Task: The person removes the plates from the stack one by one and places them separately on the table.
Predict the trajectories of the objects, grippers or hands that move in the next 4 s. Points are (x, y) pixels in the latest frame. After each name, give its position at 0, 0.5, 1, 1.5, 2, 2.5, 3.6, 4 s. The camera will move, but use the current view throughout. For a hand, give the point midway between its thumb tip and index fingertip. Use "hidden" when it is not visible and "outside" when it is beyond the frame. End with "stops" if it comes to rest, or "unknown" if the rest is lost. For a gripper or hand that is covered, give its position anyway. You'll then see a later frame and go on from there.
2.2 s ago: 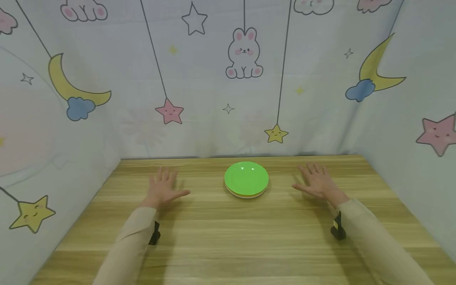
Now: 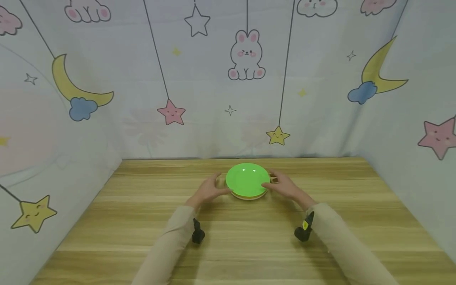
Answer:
green plate: (248, 180) (248, 180) (248, 180) (249, 180) (250, 180) (252, 180) (255, 181) (259, 176)
right hand: (261, 175) (258, 177) (258, 177) (259, 177) (262, 175) (264, 174) (270, 176) (273, 174)

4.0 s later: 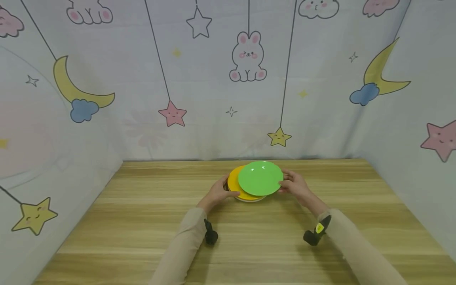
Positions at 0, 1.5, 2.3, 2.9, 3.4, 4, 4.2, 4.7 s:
green plate: (261, 178) (289, 173) (301, 180) (304, 184) stops
right hand: (275, 176) (302, 179) (315, 187) (318, 191) stops

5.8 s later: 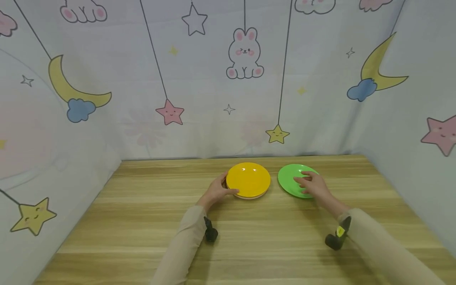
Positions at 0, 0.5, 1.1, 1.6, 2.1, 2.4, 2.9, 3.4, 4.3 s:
yellow plate: (249, 180) (249, 180) (249, 180) (248, 179) (249, 179) (250, 179) (251, 179) (251, 178) (260, 171)
right hand: (293, 173) (274, 171) (262, 175) (259, 177) (261, 177) (262, 176) (263, 175) (265, 175) (274, 170)

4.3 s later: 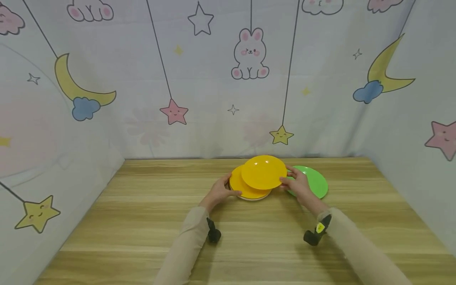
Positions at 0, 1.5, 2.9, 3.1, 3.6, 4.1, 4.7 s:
yellow plate: (264, 173) (299, 168) (336, 170) (340, 172) (346, 175) (352, 180) (356, 181)
right hand: (278, 171) (313, 173) (347, 180) (351, 181) (356, 185) (362, 190) (366, 191)

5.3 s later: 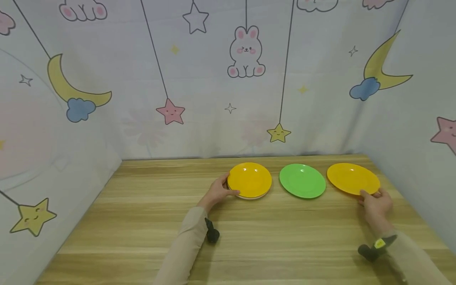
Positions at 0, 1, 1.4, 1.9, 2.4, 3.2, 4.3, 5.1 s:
right hand: (365, 190) (364, 195) (366, 193) (354, 177) (320, 170) (280, 173) (262, 180) (263, 179)

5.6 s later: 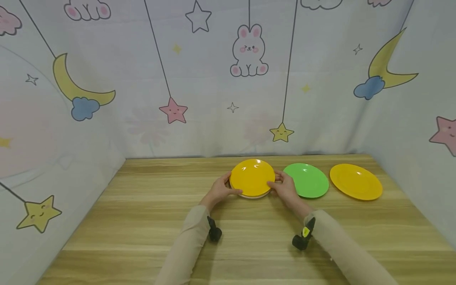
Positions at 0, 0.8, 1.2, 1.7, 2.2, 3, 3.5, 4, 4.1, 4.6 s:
yellow plate: (253, 177) (258, 175) (267, 175) (280, 178) (290, 184) (312, 196) (319, 210) (322, 222) (322, 222) (324, 227)
right hand: (266, 176) (272, 175) (281, 176) (294, 179) (306, 185) (329, 198) (337, 211) (340, 220) (340, 221) (342, 225)

